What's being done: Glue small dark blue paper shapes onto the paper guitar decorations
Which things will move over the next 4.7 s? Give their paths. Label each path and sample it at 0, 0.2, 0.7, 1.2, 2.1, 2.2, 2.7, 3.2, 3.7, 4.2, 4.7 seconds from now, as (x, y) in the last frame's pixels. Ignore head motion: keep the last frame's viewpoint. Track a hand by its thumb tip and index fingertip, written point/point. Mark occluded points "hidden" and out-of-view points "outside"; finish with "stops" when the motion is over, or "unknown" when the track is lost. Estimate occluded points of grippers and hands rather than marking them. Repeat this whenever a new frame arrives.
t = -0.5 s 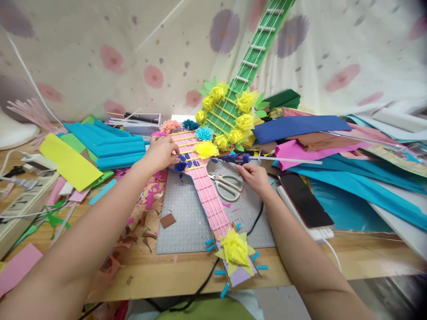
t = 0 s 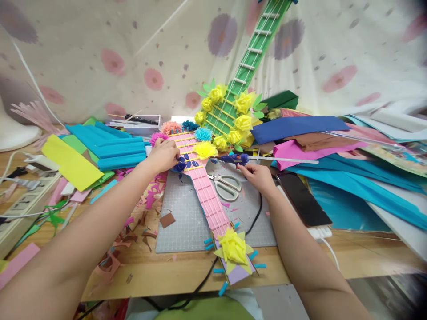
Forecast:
dark blue hot glue gun: (239, 159) (239, 159) (239, 159) (240, 162) (240, 161) (240, 161) (241, 160) (233, 145) (211, 153) (203, 160) (203, 160)
small dark blue paper shape: hidden hidden hidden hidden hidden hidden (177, 151) (170, 151) (173, 160) (176, 163) (176, 163)
left hand: (175, 160)/(178, 160) (175, 158)/(176, 160) (175, 159)/(175, 160) (177, 157)/(176, 156) (176, 155)/(177, 156) (176, 154)/(177, 155) (177, 152)/(174, 149) (174, 153)/(170, 150) (174, 162)/(172, 159) stops
right hand: (238, 166)/(244, 176) (239, 165)/(245, 176) (237, 165)/(251, 172) (232, 168)/(239, 164) (232, 168)/(238, 164) (232, 168)/(239, 163) (235, 164)/(240, 161) (226, 154)/(233, 156) (203, 161)/(207, 163) (199, 168)/(199, 164) (198, 168)/(198, 164)

